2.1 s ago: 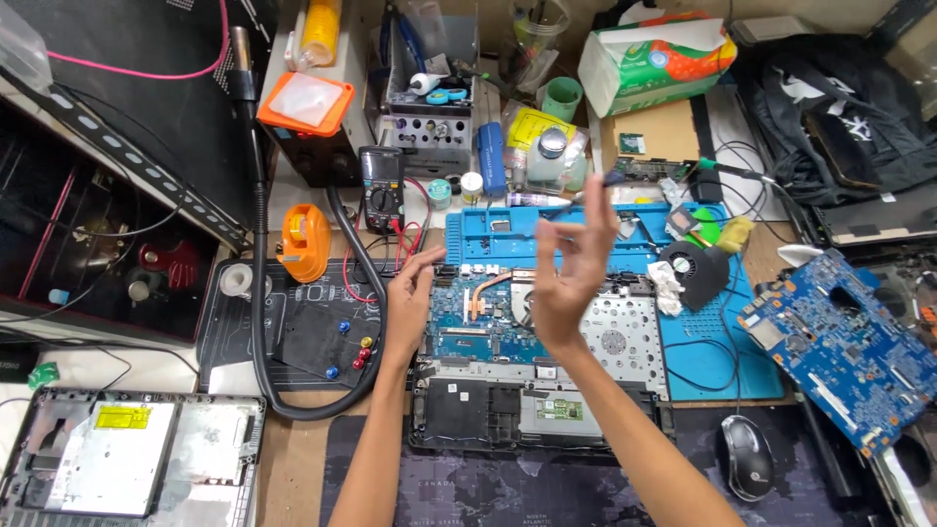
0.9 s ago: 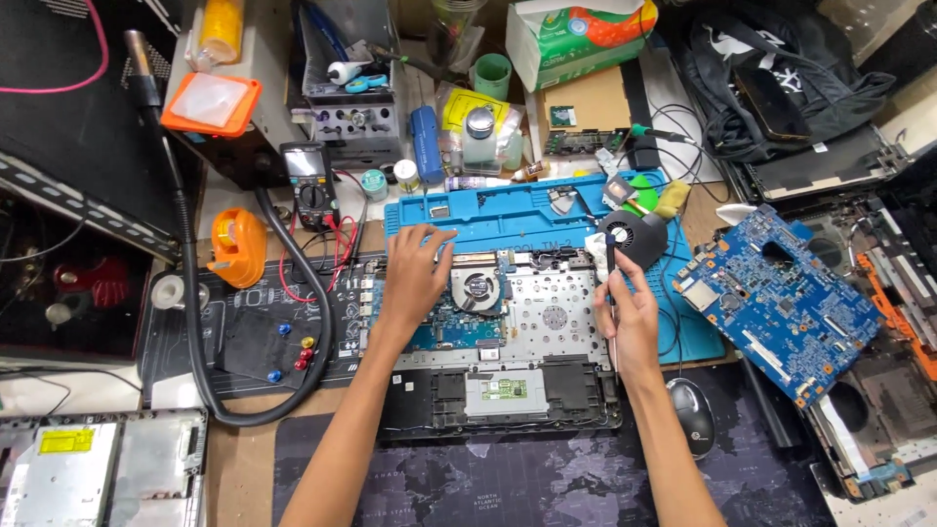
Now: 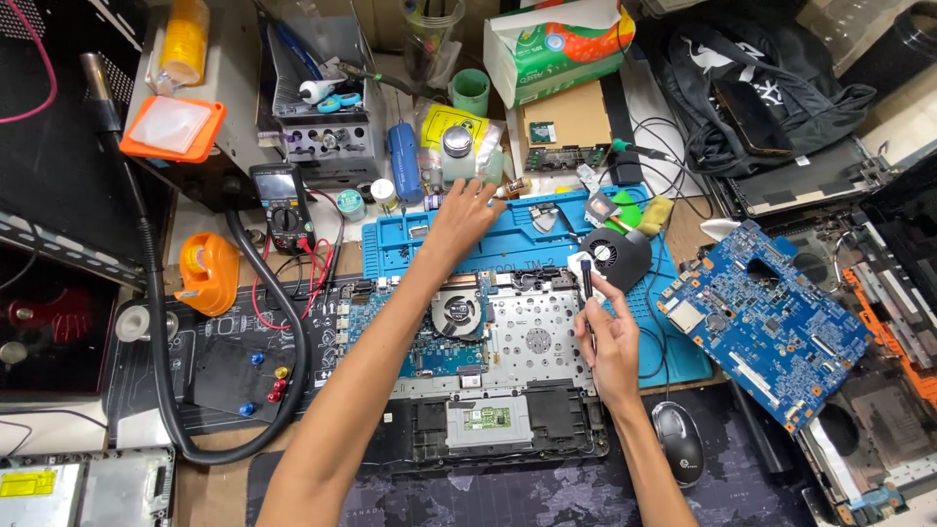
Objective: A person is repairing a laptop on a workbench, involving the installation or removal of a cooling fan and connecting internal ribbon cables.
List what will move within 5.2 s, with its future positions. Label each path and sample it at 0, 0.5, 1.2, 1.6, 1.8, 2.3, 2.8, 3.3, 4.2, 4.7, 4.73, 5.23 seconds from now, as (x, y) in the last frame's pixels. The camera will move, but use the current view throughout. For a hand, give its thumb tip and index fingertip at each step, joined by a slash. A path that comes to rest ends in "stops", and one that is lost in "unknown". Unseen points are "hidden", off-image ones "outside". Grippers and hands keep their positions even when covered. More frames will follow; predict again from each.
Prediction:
black precision screwdriver: (589, 290) (587, 286) (589, 289) (589, 295) (592, 321) (559, 337) (559, 330) (569, 264) (493, 268) (479, 267) stops
left hand: (487, 206)/(499, 207) (486, 204)/(498, 200) (473, 245)/(468, 247) (471, 338)/(462, 330) (466, 353)/(457, 342) (439, 349)/(431, 336) (434, 346)/(422, 325) (471, 328)/(470, 306) (477, 334)/(483, 313) stops
right hand: (591, 301)/(588, 275) (590, 302)/(587, 274) (590, 299)/(579, 280) (583, 301)/(578, 286) (589, 318)/(593, 304) (560, 338)/(574, 322) (557, 331)/(574, 316) (559, 270)/(609, 244) (488, 270)/(506, 241) (484, 245)/(488, 225) (484, 245)/(490, 225) (483, 246)/(497, 227)

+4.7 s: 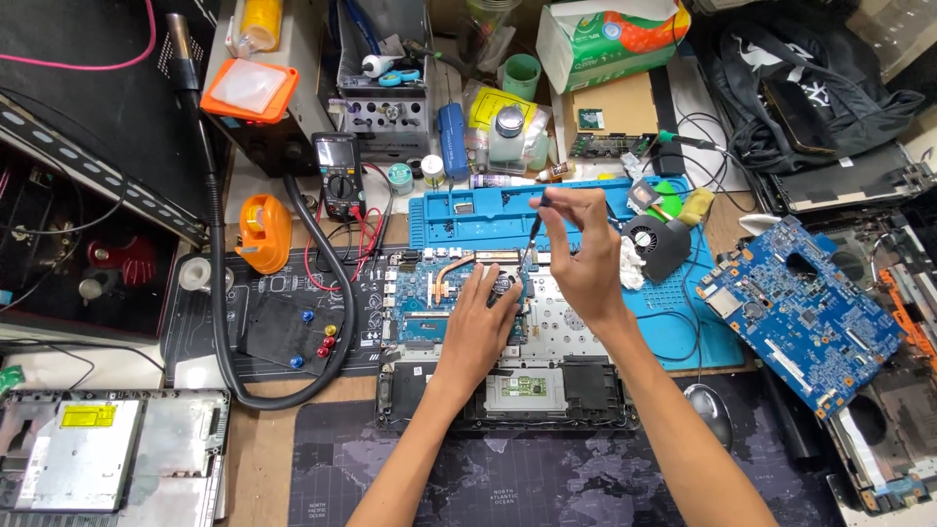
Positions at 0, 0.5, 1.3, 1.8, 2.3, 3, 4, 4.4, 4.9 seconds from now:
black precision screwdriver: (533, 233) (536, 237) (538, 221) (542, 225) (547, 232) (613, 258) (620, 266) stops
left hand: (515, 306)/(520, 288) (516, 306)/(520, 288) (516, 307)/(520, 289) (516, 307)/(520, 288) (516, 307)/(520, 288) (515, 308)/(519, 291) (518, 232)/(515, 232) (525, 204)/(527, 195) (514, 199)/(523, 181)
right hand: (540, 212)/(547, 193) (538, 214)/(553, 197) (535, 226)/(550, 190) (536, 237)/(558, 191) (540, 246)/(564, 202) (626, 286)/(623, 256) (631, 292)/(625, 277) stops

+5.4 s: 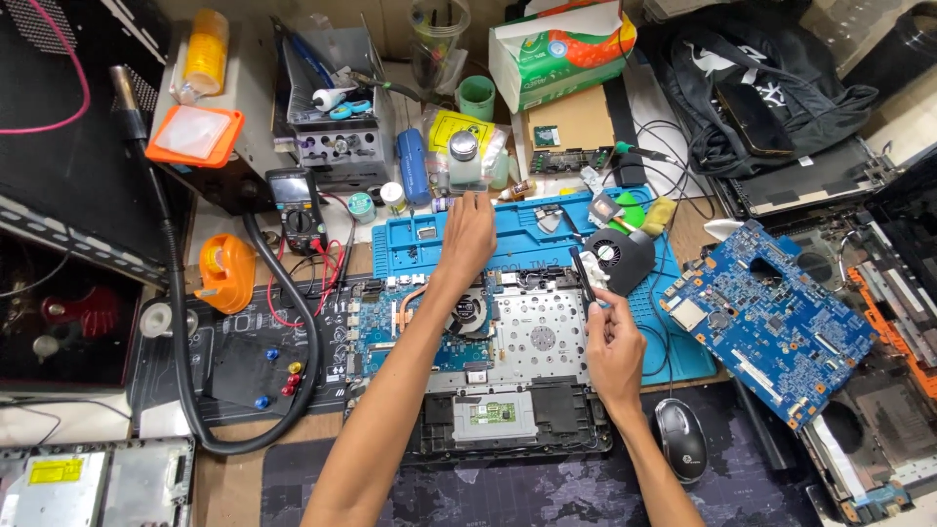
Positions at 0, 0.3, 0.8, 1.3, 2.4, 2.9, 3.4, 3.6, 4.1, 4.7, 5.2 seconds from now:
black precision screwdriver: (586, 283) (585, 283) (608, 272) (599, 288) (581, 309) (580, 307) (581, 307) (583, 309) (547, 288) (447, 307) (433, 306)
left hand: (484, 219)/(488, 210) (479, 256)/(482, 260) (475, 324)/(476, 324) (469, 332)/(466, 326) (462, 325)/(464, 310) (462, 327)/(464, 310) (465, 329)/(468, 313) (466, 328)/(469, 311) (443, 318)/(423, 279) (421, 340)/(442, 316) (421, 342)/(443, 318)
right hand: (598, 309)/(592, 293) (597, 310)/(593, 294) (604, 292)/(588, 281) (591, 291)/(595, 276) (575, 310)/(593, 293) (573, 309)/(591, 292) (577, 307)/(595, 292) (575, 306)/(597, 294) (541, 292)/(601, 259) (453, 312)/(455, 286) (434, 306)/(439, 282)

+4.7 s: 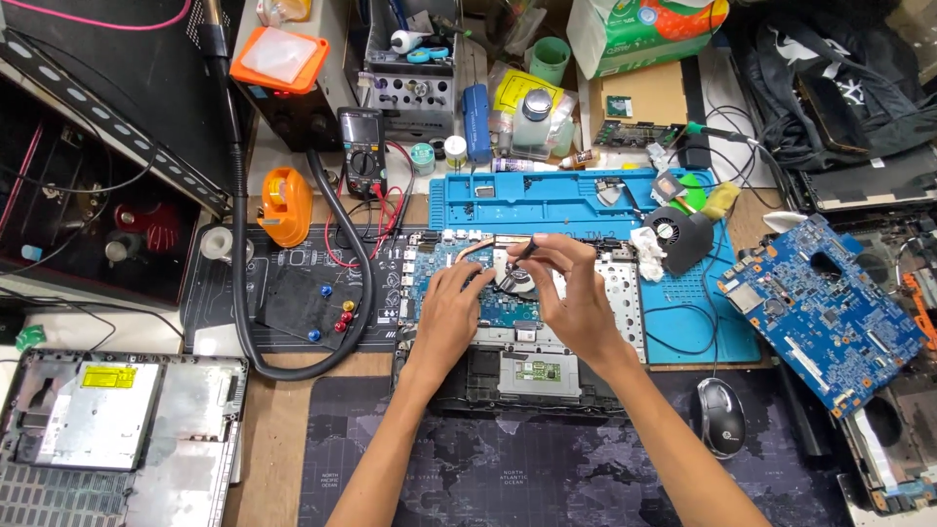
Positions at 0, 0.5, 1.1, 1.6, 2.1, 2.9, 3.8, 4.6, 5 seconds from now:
black precision screwdriver: (523, 256) (509, 254) (514, 249) (512, 259) (510, 254) (511, 256) (509, 257) (513, 250) (467, 174)
left hand: (470, 295)/(493, 274) (471, 297)/(496, 275) (471, 299)/(496, 275) (472, 299)/(496, 275) (472, 299)/(495, 275) (471, 300)/(497, 276) (447, 275)/(471, 260) (409, 241)/(425, 218) (405, 242)/(421, 222)
right hand: (524, 263)/(536, 235) (508, 255)/(521, 229) (517, 246)/(525, 229) (518, 249)/(527, 235) (517, 245)/(517, 228) (520, 245)/(518, 229) (519, 247)/(516, 233) (518, 247)/(526, 226) (469, 182)/(475, 164)

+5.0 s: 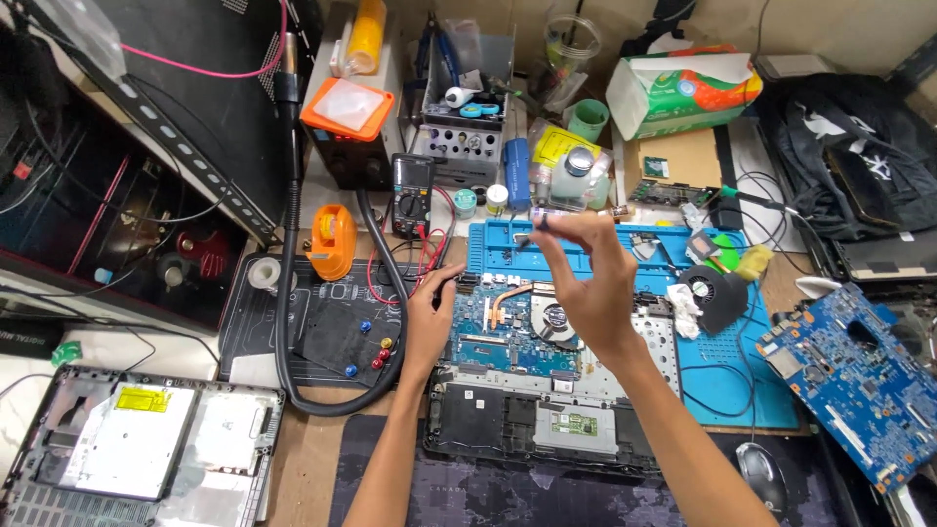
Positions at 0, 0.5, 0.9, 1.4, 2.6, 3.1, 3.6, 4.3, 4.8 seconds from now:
black precision screwdriver: (533, 228) (424, 149) (427, 146) hidden hidden hidden hidden hidden hidden
metal tweezers: hidden hidden hidden hidden (552, 187) (629, 313) (646, 330) (635, 342) (633, 342)
left hand: (450, 283)/(467, 264) (447, 279)/(462, 261) (446, 282)/(463, 261) (448, 282)/(466, 264) (452, 283)/(470, 266) (459, 290)/(477, 273) (557, 369)/(573, 351) (566, 375)/(577, 349) (566, 367)/(577, 347)
right hand: (532, 236)/(543, 220) (429, 162)/(423, 162) (429, 157)/(422, 158) (463, 161)/(437, 154) (561, 163)/(587, 124) (623, 313)/(620, 300) (628, 335)/(625, 326) (613, 345)/(609, 338) (612, 345)/(609, 339)

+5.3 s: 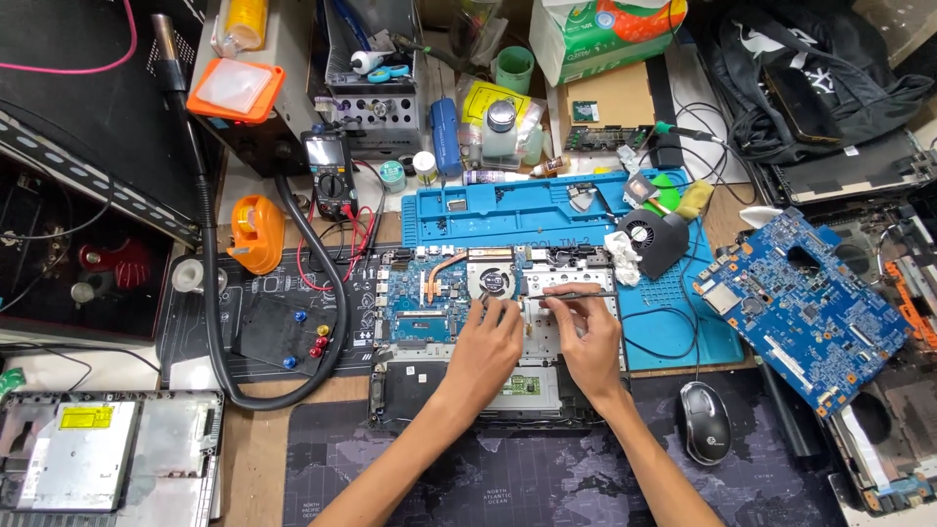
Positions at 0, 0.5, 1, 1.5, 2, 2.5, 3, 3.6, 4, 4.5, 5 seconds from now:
metal tweezers: (568, 296) (583, 294) (581, 294) (571, 293) (571, 293) (570, 294) (572, 293) (545, 296) (530, 292) stops
left hand: (509, 328)/(515, 315) (521, 348)/(518, 321) (520, 343)/(520, 324) (505, 311)/(510, 309) (511, 307)/(509, 310) (512, 306)/(511, 309) (513, 305)/(514, 308) (492, 316)/(507, 310) (488, 319)/(509, 310) (486, 326)/(512, 314) (480, 331)/(511, 316)
right hand: (553, 299)/(550, 293) (562, 297)/(564, 289) (561, 298)/(564, 290) (554, 299)/(558, 289) (554, 298)/(558, 289) (554, 299)/(558, 289) (555, 298)/(559, 288) (548, 301)/(534, 304) (533, 315)/(521, 308) stops

